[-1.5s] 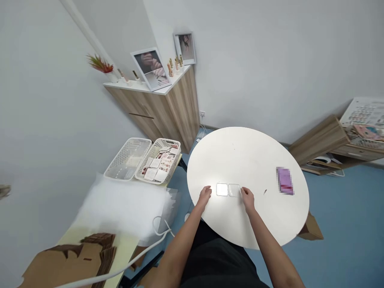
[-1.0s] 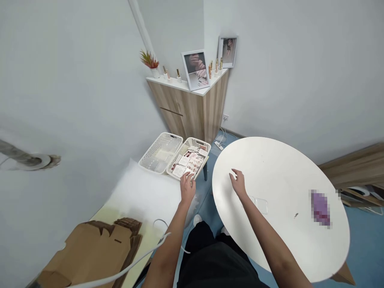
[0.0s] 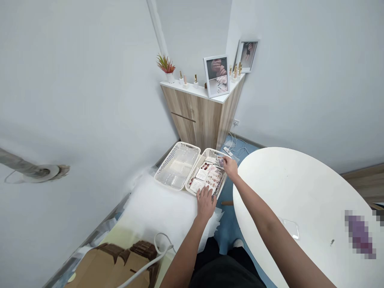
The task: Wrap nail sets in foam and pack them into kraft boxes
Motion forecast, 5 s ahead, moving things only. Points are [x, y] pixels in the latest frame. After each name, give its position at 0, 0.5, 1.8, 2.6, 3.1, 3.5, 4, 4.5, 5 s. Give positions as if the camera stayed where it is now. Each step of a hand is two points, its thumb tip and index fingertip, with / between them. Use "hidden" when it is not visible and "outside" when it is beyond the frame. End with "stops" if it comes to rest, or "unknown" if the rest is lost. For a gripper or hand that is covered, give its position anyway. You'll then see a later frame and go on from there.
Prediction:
clear plastic nail case: [290, 229] [290, 229] [285, 222] [285, 225] [284, 225] [283, 219] [289, 199] [292, 201] [292, 201]
purple nail set on white card: [221, 162] [247, 194] [277, 220] [284, 224] [283, 224] [286, 212] [289, 199] [292, 201] [292, 201]
left hand: [213, 196]/[214, 190] [246, 201]/[244, 184] [270, 227]/[276, 214] [275, 240]/[286, 230] [273, 241]/[283, 229] [276, 232]/[277, 216] [279, 241]/[270, 214] [271, 229]/[270, 220] [206, 247]/[195, 232]
right hand: [225, 160]/[221, 158] [252, 188]/[249, 186] [300, 232]/[296, 227] [287, 243]/[281, 229] [286, 243]/[281, 228] [285, 228]/[286, 214] [292, 205]/[294, 195] [277, 209]/[277, 198] [220, 228]/[215, 215]

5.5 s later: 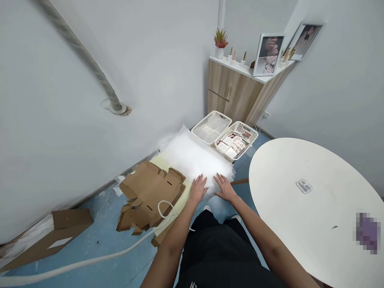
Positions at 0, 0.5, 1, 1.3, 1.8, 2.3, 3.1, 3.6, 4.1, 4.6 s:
clear plastic nail case: [304, 186] [304, 186] [304, 186] [304, 186] [304, 186] [304, 186] [304, 186] [300, 182] [308, 198] [293, 206]
purple nail set on white card: [304, 186] [304, 186] [304, 186] [304, 186] [304, 186] [304, 186] [304, 186] [300, 182] [308, 198] hidden
white foam sheet: [198, 160] [198, 158] [208, 158] [237, 171] [268, 190] [274, 187] [274, 182] stops
left hand: [207, 187]/[207, 177] [203, 188]/[206, 178] [225, 181]/[231, 178] [259, 193]/[266, 189] [275, 207]/[278, 196] [281, 196]/[282, 185] [279, 207]/[278, 191] [282, 213]/[286, 199] [292, 222]/[297, 207] [281, 221]/[285, 216]
right hand: [215, 191]/[213, 177] [218, 182]/[213, 178] [245, 180]/[240, 168] [290, 199]/[284, 185] [315, 231]/[310, 218] [296, 230]/[291, 222] [297, 198]/[297, 190] [300, 186]/[306, 179] [309, 205]/[314, 194] [298, 215]/[298, 202]

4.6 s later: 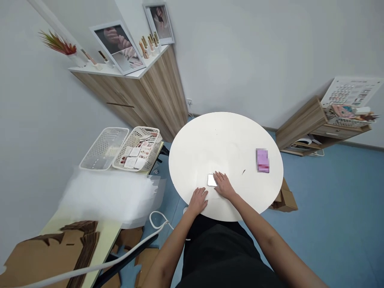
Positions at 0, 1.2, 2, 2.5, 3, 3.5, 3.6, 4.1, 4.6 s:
white foam sheet: [209, 172] [214, 181] [212, 179] [213, 178] [212, 181] stops
left hand: [206, 200]/[209, 193] [207, 186]/[208, 183] [210, 194]/[212, 181] [210, 190]/[212, 179] [208, 191]/[211, 182] [203, 186]/[201, 190] [202, 184]/[199, 189] [196, 180]/[194, 181] [199, 182]/[201, 175]
right hand: [216, 186]/[213, 175] [222, 183]/[223, 186] [220, 177]/[222, 180] [221, 182]/[217, 175] [218, 190]/[212, 181] [215, 187]/[215, 187] [214, 184]/[216, 185] [224, 186]/[225, 188] [222, 187]/[223, 180]

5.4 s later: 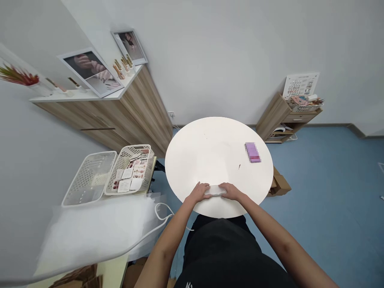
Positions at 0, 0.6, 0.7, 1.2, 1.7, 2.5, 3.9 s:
white foam sheet: [214, 188] [211, 182] [211, 183] [213, 183] [212, 182] stops
left hand: [211, 195]/[211, 190] [200, 185]/[198, 189] [200, 186]/[197, 190] [210, 192]/[213, 180] [208, 187]/[212, 183] [211, 191]/[215, 187] [215, 192]/[213, 178]
right hand: [222, 196]/[217, 186] [221, 179]/[223, 182] [222, 180]/[225, 183] [218, 191]/[213, 180] [218, 185]/[214, 183] [225, 177]/[223, 174] [222, 178]/[224, 176]

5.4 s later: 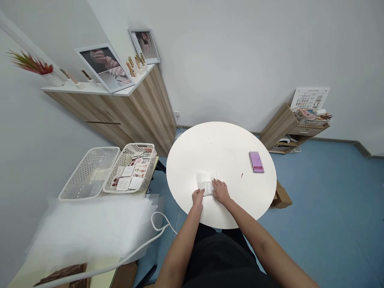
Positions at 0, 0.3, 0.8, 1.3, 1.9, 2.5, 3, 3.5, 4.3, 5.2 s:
white foam sheet: [207, 184] [211, 179] [211, 180] [212, 183] [212, 173] [213, 169] [216, 163] stops
left hand: [203, 187]/[203, 189] [211, 188]/[213, 188] [213, 198]/[217, 187] [210, 192]/[215, 186] [210, 176]/[210, 167] [213, 181]/[213, 170] [215, 180]/[212, 171] outside/[139, 283] outside outside
right hand: [215, 191]/[210, 182] [215, 189]/[212, 179] [217, 192]/[208, 180] [220, 194]/[212, 180] [213, 175]/[216, 176] [218, 174]/[215, 168] [222, 168]/[219, 161] [169, 217]/[160, 210] outside outside

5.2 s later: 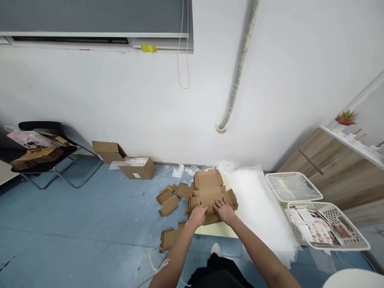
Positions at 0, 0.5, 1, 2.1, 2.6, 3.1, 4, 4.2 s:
flat kraft box blank: [211, 197] [223, 207] outside outside outside outside outside outside
left hand: [202, 215]/[207, 214] [208, 224]/[219, 212] outside outside outside outside outside outside
right hand: [218, 211]/[212, 206] [233, 224]/[225, 212] outside outside outside outside outside outside

